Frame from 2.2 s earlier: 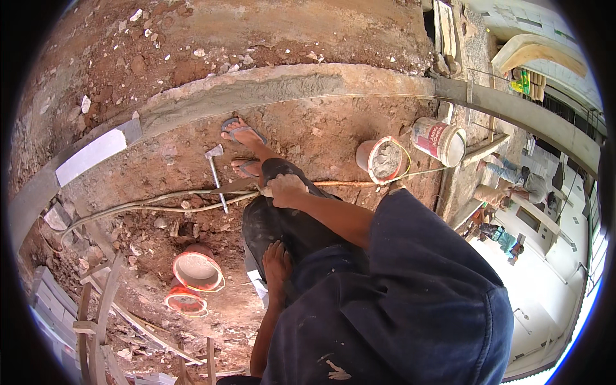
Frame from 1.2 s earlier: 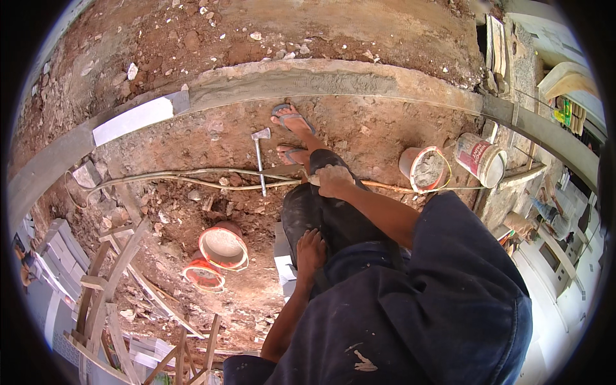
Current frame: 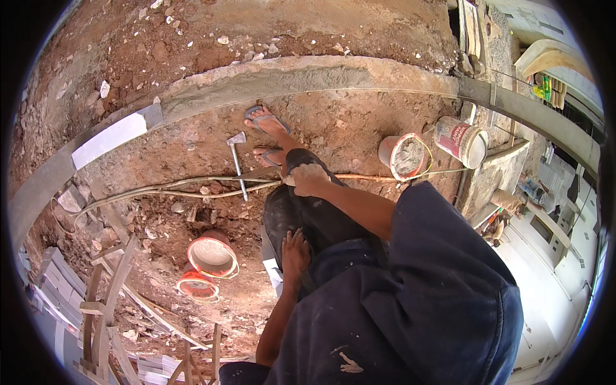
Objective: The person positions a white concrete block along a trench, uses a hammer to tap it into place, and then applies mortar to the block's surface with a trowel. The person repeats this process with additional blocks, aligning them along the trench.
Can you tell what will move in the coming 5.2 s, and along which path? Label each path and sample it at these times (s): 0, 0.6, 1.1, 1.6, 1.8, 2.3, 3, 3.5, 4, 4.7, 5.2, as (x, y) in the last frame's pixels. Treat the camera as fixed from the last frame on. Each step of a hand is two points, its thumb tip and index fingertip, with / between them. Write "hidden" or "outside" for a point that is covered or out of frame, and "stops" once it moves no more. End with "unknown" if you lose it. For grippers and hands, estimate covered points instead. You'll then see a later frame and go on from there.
trowel with wooden handle: (272, 173) (271, 174) (270, 173) (273, 174) (271, 175) (272, 176) (275, 175) (277, 177) (271, 174) (227, 156) (193, 171)
left hand: (306, 243)/(301, 234) (303, 246)/(299, 235) (301, 244)/(297, 234) (306, 242)/(301, 233) (307, 241)/(301, 232) (309, 241)/(303, 232) (316, 236)/(311, 228) (319, 236)/(316, 224) (324, 228)/(316, 219) (299, 183)/(291, 177) (293, 191)/(291, 192)
right hand: (299, 188)/(297, 178) (296, 190)/(296, 183) (297, 188)/(296, 181) (299, 188)/(299, 179) (299, 188)/(300, 179) (301, 187)/(301, 179) (307, 182)/(303, 172) (308, 179)/(305, 169) (312, 174)/(309, 165) (284, 147)/(282, 131) (222, 158)/(228, 149)

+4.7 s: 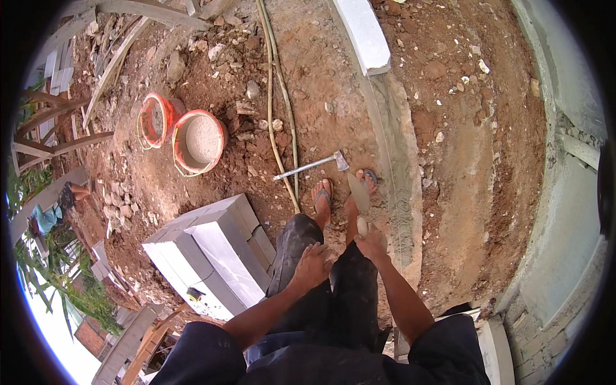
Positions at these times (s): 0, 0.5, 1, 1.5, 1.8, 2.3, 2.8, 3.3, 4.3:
trowel with wooden handle: (360, 201) (313, 123) (264, 139) stops
metal hatchet hammer: (311, 166) (311, 166) (311, 166) (311, 166) (315, 168) (320, 174) (429, 79) (406, 95) (405, 87)
left hand: (329, 264)/(330, 252) (313, 252)/(307, 245) (296, 242)/(293, 235) (295, 238)/(293, 232) (294, 237)/(292, 231) (287, 222)/(287, 214) (337, 62)/(374, 54) (350, 50)/(390, 56) (370, 50)/(396, 61)
right hand: (355, 235)/(367, 226) (323, 148)/(330, 151) (283, 165)/(290, 159) (307, 161)/(315, 160) (314, 169)/(315, 176) (313, 175)/(312, 180) (425, 100)/(425, 110) (411, 113)/(409, 120) (412, 93)/(409, 99)

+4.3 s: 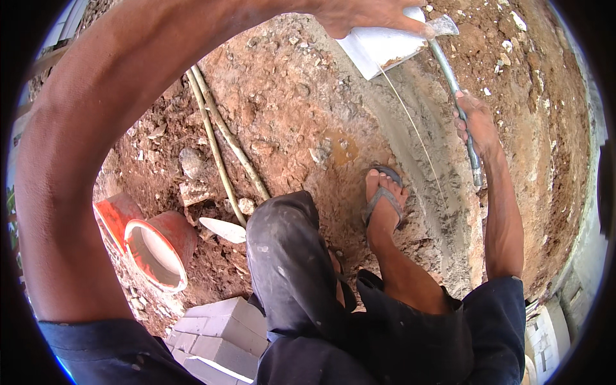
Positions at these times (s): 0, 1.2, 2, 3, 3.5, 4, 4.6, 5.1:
metal hatchet hammer: (453, 87) (437, 92) (448, 85) (446, 75) (449, 64) outside outside outside
left hand: (362, 20)/(431, 32) (350, 28)/(426, 33) (327, 50)/(411, 34) (354, 42)/outside (320, 9)/(416, 24) (326, 21)/(416, 29) (326, 19)/(414, 28) (331, 18)/(418, 27)
right hand: (457, 92)/(452, 103) (435, 95)/(438, 106) (432, 98)/(434, 100) (428, 99)/(433, 99) (440, 99)/(444, 95) (437, 34)/(433, 32) outside outside

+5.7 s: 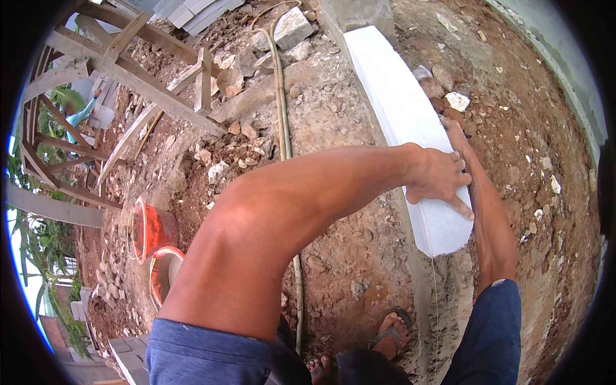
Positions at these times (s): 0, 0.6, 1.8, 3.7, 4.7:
metal hatchet hammer: (435, 107) (463, 135) (463, 241) outside (431, 322)
left hand: (414, 197)/(467, 220) (409, 193)/(469, 218) (424, 209)/(462, 196) (386, 188)/(432, 204) (385, 180)/(424, 203)
right hand: (434, 123)/(431, 120) (464, 150)/(461, 140) (463, 263)/(465, 258) outside/(454, 381) (437, 312)/(437, 306)

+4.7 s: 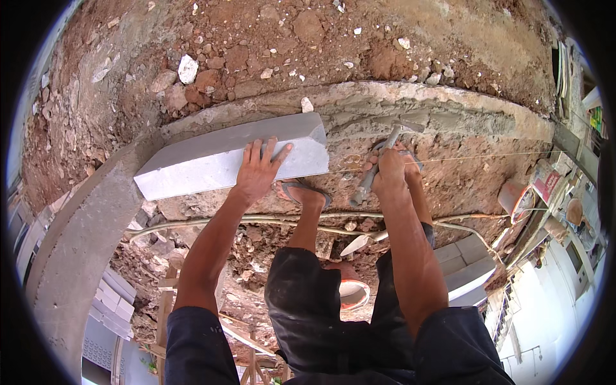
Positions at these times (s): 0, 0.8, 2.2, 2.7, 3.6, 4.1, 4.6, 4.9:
metal hatchet hammer: (383, 157) (385, 168) (471, 115) (490, 127) (455, 179) (457, 171) (443, 190) (403, 223)
left hand: (267, 173)/(287, 146) (268, 173)/(289, 145) (331, 146)/(316, 150) (335, 132)/(321, 141) (431, 232)/(422, 232) (466, 247)/(460, 241) (492, 247)/(490, 239) (491, 257)/(490, 250)
right hand: (378, 147)/(372, 151) (386, 162)/(380, 164) (483, 164)/(480, 143) (492, 174)/(494, 156) (476, 207)/(475, 194) (468, 197)/(472, 194) (462, 208)/(467, 203) (427, 229)/(426, 220)

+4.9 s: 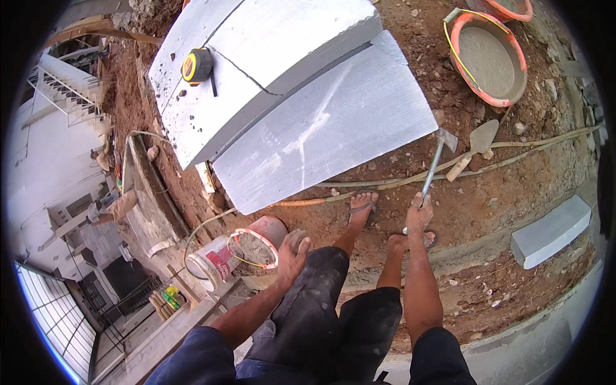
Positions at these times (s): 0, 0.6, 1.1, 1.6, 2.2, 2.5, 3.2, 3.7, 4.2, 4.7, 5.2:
trowel with wooden handle: (476, 145) (476, 145) (476, 145) (476, 145) (476, 145) (476, 145) (480, 146) (535, 103) (513, 82) (499, 132) (426, 175)
metal hatchet hammer: (432, 171) (421, 133) stops
white concrete block with a pale streak: (322, 130) (320, 134) (362, 215) (380, 275) (438, 244) (434, 248) (328, 173) (377, 171) (371, 186) (375, 177) (381, 179)
left hand: (305, 239)/(300, 231) (225, 185)/(239, 188) (243, 217)/(246, 225) (286, 227)/(283, 232) (393, 162)/(379, 149) (363, 383)/(395, 338) (255, 299)/(185, 227) (310, 284)/(222, 186) (314, 289)/(226, 200) (324, 268)/(243, 177) (329, 273)/(240, 176)
right hand: (417, 195)/(418, 197) (430, 56)/(420, 69) (458, 170)/(450, 182) (485, 293)/(473, 288) (487, 337)/(476, 325) (452, 354)/(431, 328) (451, 162)/(463, 166) (533, 131)/(536, 134) (505, 100)/(503, 107) (465, 200)/(465, 196) (405, 217)/(413, 201)

